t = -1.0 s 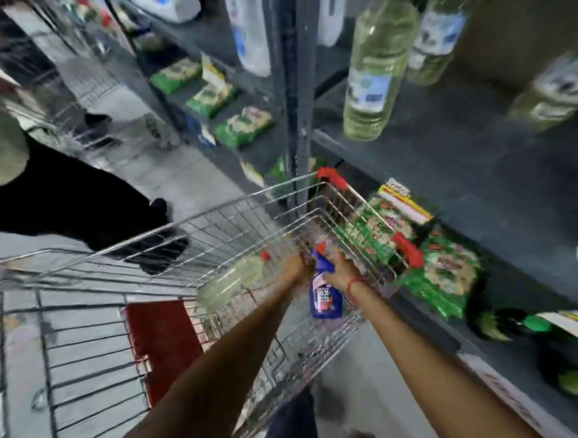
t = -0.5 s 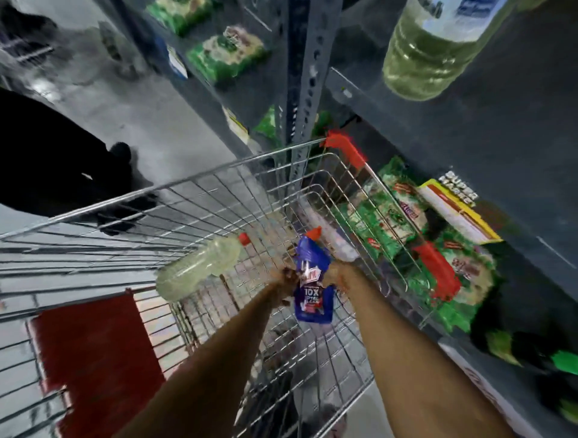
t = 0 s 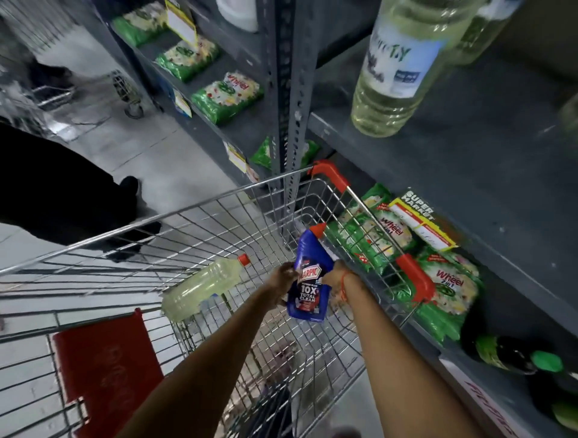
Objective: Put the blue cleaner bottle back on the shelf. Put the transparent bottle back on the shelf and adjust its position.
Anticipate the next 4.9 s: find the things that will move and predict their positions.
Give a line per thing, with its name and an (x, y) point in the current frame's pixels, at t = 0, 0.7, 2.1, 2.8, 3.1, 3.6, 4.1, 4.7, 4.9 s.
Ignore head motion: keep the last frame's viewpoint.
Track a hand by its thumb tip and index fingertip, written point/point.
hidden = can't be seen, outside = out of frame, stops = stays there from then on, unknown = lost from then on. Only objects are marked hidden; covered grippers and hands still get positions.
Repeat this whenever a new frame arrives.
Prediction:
blue Harpic cleaner bottle: (311, 278) outside hidden hidden hidden hidden hidden hidden hidden
clear bottle of yellowish liquid: (204, 287) (204, 287) (204, 287) (204, 287) (201, 283) (213, 280) (271, 262) outside outside
left hand: (297, 272)/(298, 265) outside outside (219, 305)/(223, 296) (202, 314)/(175, 293) (204, 311)/(187, 279) (264, 302)/(268, 281) outside/(562, 187) (562, 226)/(553, 155)
right hand: (324, 283)/(326, 272) outside unknown

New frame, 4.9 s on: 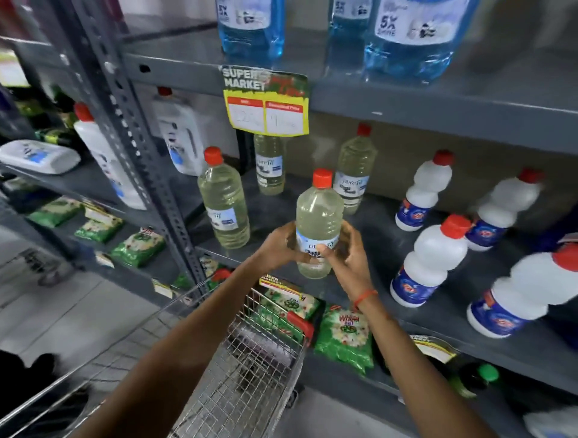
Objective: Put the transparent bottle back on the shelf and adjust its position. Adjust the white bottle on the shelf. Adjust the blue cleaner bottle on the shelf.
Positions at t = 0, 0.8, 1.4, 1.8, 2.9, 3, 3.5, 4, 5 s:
clear bottle of yellowish liquid: (318, 226) (324, 225) (329, 229) (330, 228) (341, 234) stops
clear bottle of yellowish liquid: (224, 200) (224, 200) (223, 199) (221, 197) (256, 207) (256, 207) (256, 207) (256, 207) hidden
white bottle with red cap: (430, 262) (430, 262) (430, 262) (430, 262) (430, 262) (430, 262) (420, 259) (421, 261) (471, 274)
white bottle with red cap: (524, 291) (524, 291) (524, 291) (524, 291) (524, 291) (524, 291) (510, 286) (513, 287) (532, 291)
left hand: (313, 267)/(308, 235) (303, 271)/(295, 236) (244, 243)/(220, 226) (246, 241)/(222, 225) (429, 311)/(391, 264) (435, 312)/(391, 262) (435, 308)/(403, 276) (439, 310)/(396, 268) outside
right hand: (318, 247)/(335, 224) (308, 273)/(331, 244) (301, 269)/(329, 253) (301, 271)/(328, 255) (474, 310)/(497, 286) (477, 316)/(508, 300) (473, 325)/(509, 314) (471, 321)/(508, 306) outside

